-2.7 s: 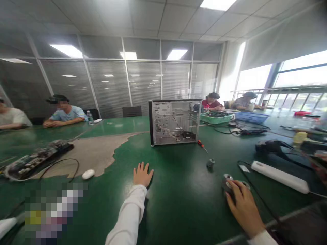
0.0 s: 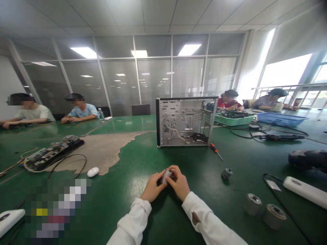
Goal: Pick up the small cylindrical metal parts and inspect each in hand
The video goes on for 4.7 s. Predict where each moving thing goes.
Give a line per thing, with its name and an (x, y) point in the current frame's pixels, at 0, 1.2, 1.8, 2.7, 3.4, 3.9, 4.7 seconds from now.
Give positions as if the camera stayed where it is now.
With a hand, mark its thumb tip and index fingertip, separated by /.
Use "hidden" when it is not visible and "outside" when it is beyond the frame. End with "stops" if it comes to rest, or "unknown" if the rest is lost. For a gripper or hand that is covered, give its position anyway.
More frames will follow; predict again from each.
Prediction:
small silver metal cylinder: (167, 176) (167, 175) (168, 174) (161, 171) (163, 168) (165, 170) (169, 173)
left hand: (167, 184)/(167, 172) (158, 172)/(165, 174) (166, 179)/(166, 169) (158, 172)/(155, 170) (158, 171)/(160, 173) (165, 177)/(161, 171) (168, 184)/(167, 171)
right hand: (168, 178)/(168, 170) (170, 173)/(167, 176) (171, 172)/(169, 180) (174, 170)/(169, 170) (166, 183)/(168, 163) (171, 175)/(171, 164) (171, 178)/(172, 168)

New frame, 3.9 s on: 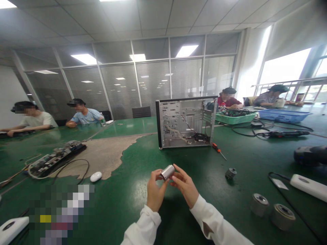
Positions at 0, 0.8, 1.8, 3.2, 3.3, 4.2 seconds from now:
small silver metal cylinder: (168, 172) (172, 175) (165, 174) (167, 183) stops
left hand: (168, 180)/(163, 173) (172, 186)/(170, 173) (163, 177)/(160, 167) (164, 178)/(167, 174) (162, 177)/(166, 173) (171, 188)/(167, 173)
right hand: (174, 177)/(174, 166) (174, 180)/(175, 170) (173, 182)/(173, 168) (170, 193)/(168, 169) (172, 185)/(171, 167) (170, 179)/(167, 177)

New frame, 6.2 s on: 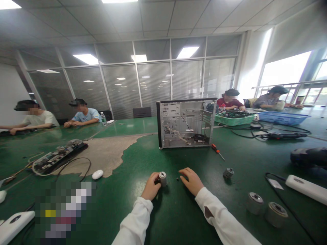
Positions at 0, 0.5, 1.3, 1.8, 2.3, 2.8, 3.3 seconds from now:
small silver metal cylinder: (163, 179) (168, 182) hidden hidden (237, 188) stops
left hand: (160, 186)/(165, 176) (165, 187)/(169, 180) (167, 186)/(170, 185) stops
right hand: (182, 177)/(179, 173) (171, 188)/(167, 173) (206, 180)/(201, 178) (225, 173)/(220, 171) (181, 182)/(175, 185) (234, 170)/(232, 170) (238, 175)/(236, 176)

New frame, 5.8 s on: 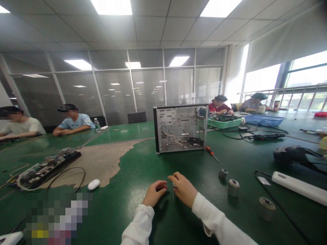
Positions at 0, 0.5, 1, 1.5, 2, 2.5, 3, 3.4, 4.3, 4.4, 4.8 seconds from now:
small silver metal cylinder: (174, 185) (163, 181) (163, 182) (162, 181) (163, 182) (164, 180) (164, 181) (162, 179) (160, 178) (160, 178) (164, 180)
left hand: (166, 191)/(168, 184) (164, 189)/(164, 175) (165, 184)/(160, 173) (159, 179)/(159, 177) (160, 180)/(161, 180) (160, 179)/(165, 181) (161, 180)/(166, 182) (157, 178)/(165, 181) (153, 175)/(166, 183) (154, 176)/(165, 182) (162, 182)/(161, 177)
right hand: (178, 188)/(167, 180) (173, 183)/(172, 174) (171, 186)/(169, 176) (166, 186)/(166, 177) (166, 186)/(165, 176) (168, 181)/(165, 177) (169, 180)/(166, 177) (168, 182)/(166, 178) (167, 187)/(166, 179) stops

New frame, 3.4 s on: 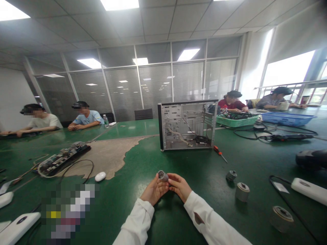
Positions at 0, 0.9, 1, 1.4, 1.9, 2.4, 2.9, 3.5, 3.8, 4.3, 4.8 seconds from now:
small silver metal cylinder: (163, 176) (161, 175) (162, 175) (165, 178) (165, 178) (168, 180) (169, 181) (171, 178) (170, 178) (168, 178) (168, 176)
left hand: (158, 175)/(167, 179) (154, 172)/(167, 181) (155, 173)/(166, 179) (163, 180)/(163, 174) (169, 186)/(161, 170) (165, 187)/(168, 173) (166, 188)/(171, 173) (169, 187)/(166, 172) (170, 183)/(167, 173) (169, 181)/(165, 172) (168, 181)/(165, 173)
right hand: (169, 180)/(168, 176) (168, 185)/(167, 177) (168, 184)/(167, 177) (170, 184)/(168, 176) (170, 181)/(169, 177) (171, 175)/(170, 178) (172, 175)/(171, 178) (177, 174)/(173, 176) (174, 177)/(173, 173) (172, 181)/(172, 172) (171, 182)/(172, 170)

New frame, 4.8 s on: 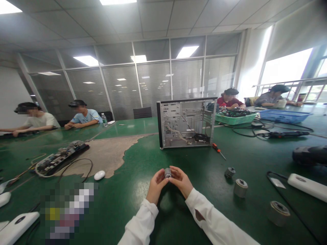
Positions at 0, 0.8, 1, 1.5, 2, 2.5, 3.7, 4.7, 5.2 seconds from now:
small silver metal cylinder: (168, 174) (165, 172) (163, 172) (161, 171) (161, 171) (161, 171) (167, 175) (173, 177) (172, 177)
left hand: (167, 179)/(164, 171) (158, 173)/(162, 171) (156, 172)/(162, 171) (155, 171)/(161, 169) (156, 170)/(162, 169) (155, 170)/(162, 169) (171, 185)/(167, 170) (172, 184)/(176, 180) (169, 184)/(171, 175)
right hand: (170, 180)/(171, 168) (169, 181)/(170, 168) (169, 181)/(170, 167) (169, 181)/(168, 169) (169, 180)/(168, 169) (168, 181)/(167, 170) (170, 176)/(167, 171) (176, 171)/(173, 172) (174, 174)/(174, 166)

